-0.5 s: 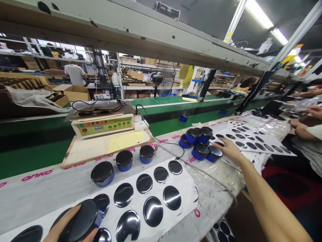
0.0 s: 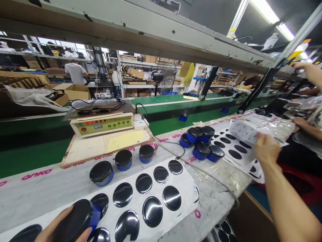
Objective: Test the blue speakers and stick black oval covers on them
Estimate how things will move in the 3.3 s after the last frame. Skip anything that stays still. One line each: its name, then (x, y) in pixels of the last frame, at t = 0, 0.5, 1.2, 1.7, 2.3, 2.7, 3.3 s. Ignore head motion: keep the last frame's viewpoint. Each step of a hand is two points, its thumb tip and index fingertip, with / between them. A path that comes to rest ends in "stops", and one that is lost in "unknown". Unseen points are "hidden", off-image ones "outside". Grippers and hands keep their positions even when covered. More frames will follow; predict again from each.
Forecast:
white sheet of black oval covers: (245, 133) (169, 233) (109, 236) (120, 232) stops
blue speaker with black top: hidden hidden hidden outside (75, 241) (82, 237) (78, 239)
right hand: (258, 128)/(257, 128) outside outside outside (95, 213)/(106, 222) (92, 216)/(99, 226) (89, 217)/(93, 228)

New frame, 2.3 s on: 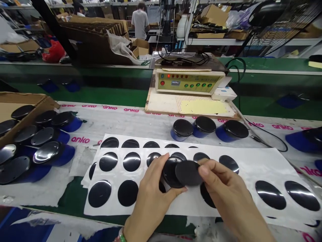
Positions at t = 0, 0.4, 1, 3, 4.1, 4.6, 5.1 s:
blue speaker with black top: (174, 173) (172, 171) (169, 169) (161, 54) stops
blue speaker with black top: (292, 101) (292, 101) (292, 101) (249, 113) (240, 171) (197, 173) (194, 176)
left hand: (178, 183)/(168, 155) (180, 184)/(168, 154) (180, 183)/(164, 151) (213, 119)/(222, 113) outside/(301, 163) (258, 173)/(271, 166) (222, 157)/(259, 166)
right hand: (196, 165)/(200, 176) (186, 163)/(190, 174) (183, 163)/(187, 173) (292, 114)/(281, 105) (277, 128)/(277, 132) outside outside

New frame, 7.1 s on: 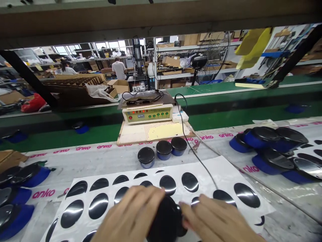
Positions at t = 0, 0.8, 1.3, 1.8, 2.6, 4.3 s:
blue speaker with black top: (166, 218) (117, 155) stops
blue speaker with black top: (262, 138) (262, 138) (262, 138) (272, 135) (163, 197) (118, 187)
left hand: (158, 224)/(156, 187) (185, 153)/(185, 139) (186, 154)/(184, 139) (303, 146)/(276, 125) (155, 186)/(161, 170) (132, 189)/(129, 169)
right hand: (204, 215)/(186, 205) (221, 175)/(210, 168) (258, 169)/(244, 161) (254, 181)/(234, 167) (196, 207)/(187, 197) unknown

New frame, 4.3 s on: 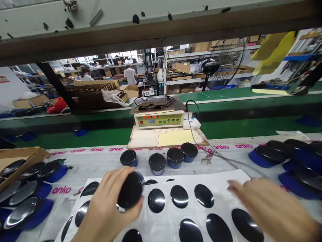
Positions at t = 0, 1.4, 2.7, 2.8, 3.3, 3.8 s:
blue speaker with black top: (131, 190) outside (170, 216) stops
left hand: (145, 194)/(143, 173) outside/(178, 203) outside/(165, 194) stops

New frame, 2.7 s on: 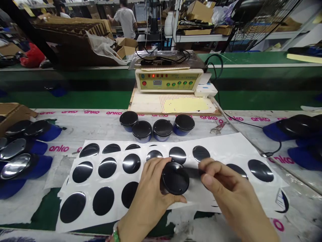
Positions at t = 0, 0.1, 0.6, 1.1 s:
right hand: (200, 176)/(206, 181) (192, 170)/(196, 178) (186, 168)/(192, 180) (182, 168)/(188, 180)

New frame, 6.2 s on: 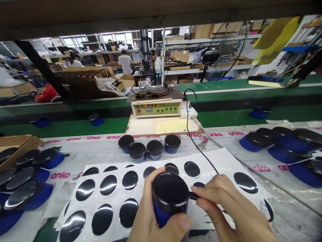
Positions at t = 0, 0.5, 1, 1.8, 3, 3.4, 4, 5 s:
blue speaker with black top: (171, 200) (176, 200) (181, 201) (182, 142) hidden (172, 142) stops
blue speaker with black top: (260, 113) (260, 113) (260, 113) (260, 113) (270, 93) (304, 169) (196, 143) (195, 140)
right hand: (200, 200)/(191, 194) (195, 207)/(183, 200) (201, 209)/(188, 202) (261, 170)/(251, 165) unknown

